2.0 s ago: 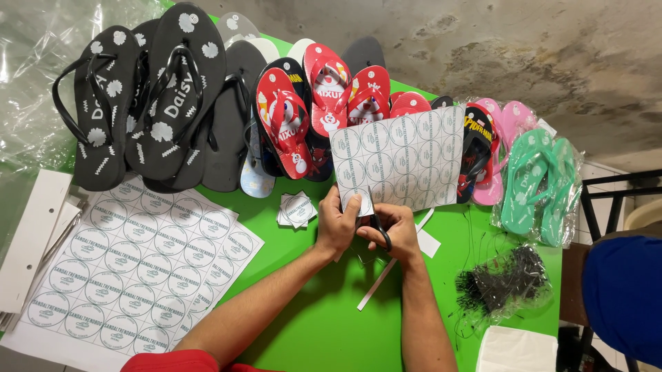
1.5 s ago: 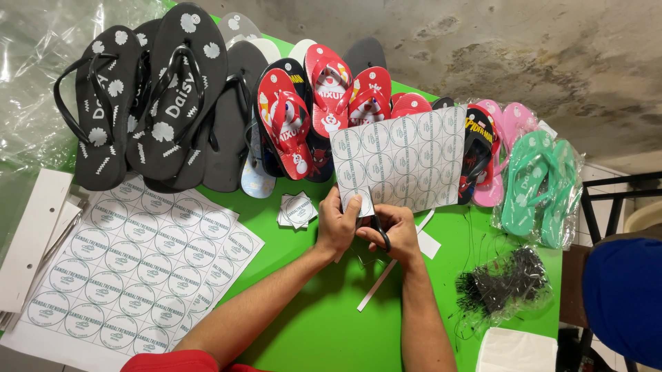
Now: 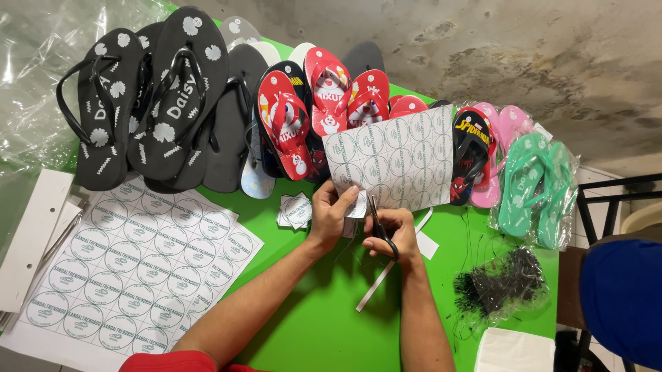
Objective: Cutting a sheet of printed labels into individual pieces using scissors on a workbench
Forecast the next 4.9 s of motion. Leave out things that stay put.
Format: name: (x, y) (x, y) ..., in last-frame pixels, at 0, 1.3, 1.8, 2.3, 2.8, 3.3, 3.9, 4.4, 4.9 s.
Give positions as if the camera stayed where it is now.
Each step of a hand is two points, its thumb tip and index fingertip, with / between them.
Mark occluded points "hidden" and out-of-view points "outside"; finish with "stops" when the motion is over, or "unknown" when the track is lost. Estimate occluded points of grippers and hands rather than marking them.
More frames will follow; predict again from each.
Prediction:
printed label sheet with notched corner: (391, 161) (377, 138) (381, 141) (378, 128) (380, 130) (346, 121) (346, 122) (348, 125) (350, 126)
black-handled scissors: (378, 226) (419, 213) (432, 206) (431, 203) (416, 205) (393, 222) (377, 225) stops
small square printed label: (355, 204) (380, 211) hidden hidden hidden hidden hidden hidden hidden
left hand: (355, 189)/(354, 187) (371, 201)/(365, 185) (379, 207)/(372, 201) (369, 196)/(369, 194) (374, 196)/(376, 199) (368, 196)/(362, 193) (368, 195)/(357, 201) (374, 194)/(363, 205) (371, 200)/(365, 211)
right hand: (360, 244)/(365, 232) (406, 220)/(412, 204) (421, 193)/(425, 197) (421, 196)/(427, 191) (399, 196)/(409, 191) (373, 233)/(377, 219) (358, 238)/(364, 227) (355, 234)/(360, 225) (355, 233)/(360, 225)

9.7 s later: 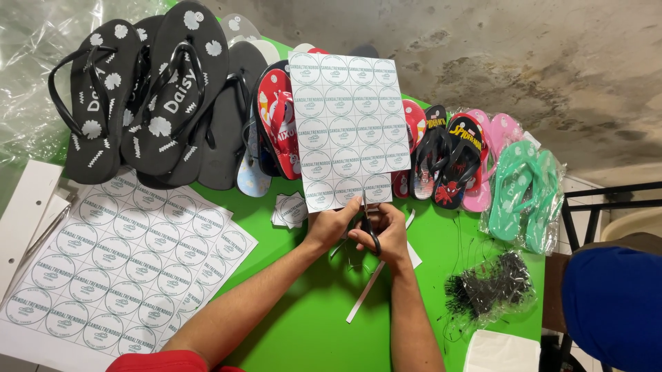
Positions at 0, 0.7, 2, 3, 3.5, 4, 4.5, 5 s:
right hand: (349, 233)/(359, 211) (350, 232)/(359, 210) (351, 231)/(359, 210) (348, 235)/(360, 210) (348, 235)/(362, 201) stops

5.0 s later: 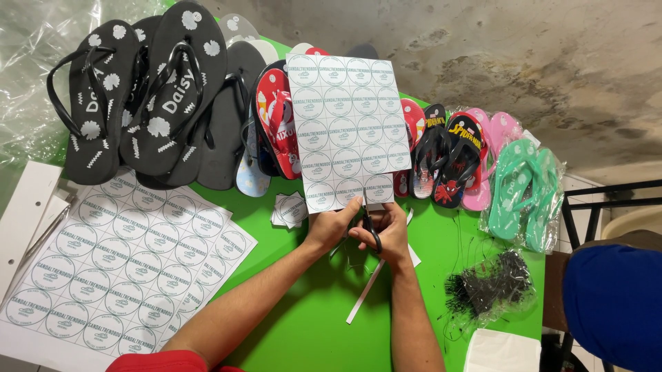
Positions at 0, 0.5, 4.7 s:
right hand: (349, 231)/(363, 198) (348, 232)/(363, 199) (350, 231)/(368, 211)

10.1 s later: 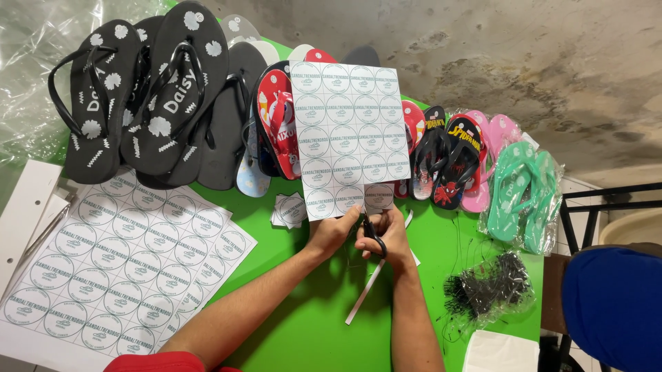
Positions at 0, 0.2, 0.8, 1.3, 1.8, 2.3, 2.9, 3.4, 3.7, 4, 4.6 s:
printed label sheet with notched corner: (349, 135) (349, 135) (349, 132) (348, 130) (349, 129) (341, 126) (340, 129) (349, 128) (348, 129) (349, 130) (367, 135)
black-handled scissors: (368, 223) (373, 221) (394, 214) (395, 216) (383, 213) (380, 213) (389, 212) (380, 215) (381, 218) (380, 219) (406, 214)
small square printed label: (379, 197) (377, 196) (374, 194) (367, 189) hidden hidden hidden hidden hidden hidden hidden
left hand: (368, 189)/(362, 193) (367, 190)/(360, 193) (358, 200)/(350, 193) (358, 196)/(349, 191) (359, 198)/(346, 186) (353, 192)/(343, 184) (331, 192)/(332, 185) (338, 192)/(341, 193) (336, 182)/(339, 192) (346, 192)/(337, 188) (344, 203)/(335, 186)
right hand: (352, 245)/(363, 206) (360, 244)/(369, 201) (376, 218)/(391, 190) (374, 222)/(387, 203) (361, 221)/(367, 195) (361, 222)/(363, 205) (369, 219)/(371, 202) (360, 229)/(367, 210) (364, 231)/(367, 220) (365, 231)/(366, 221) (395, 215)/(395, 198)

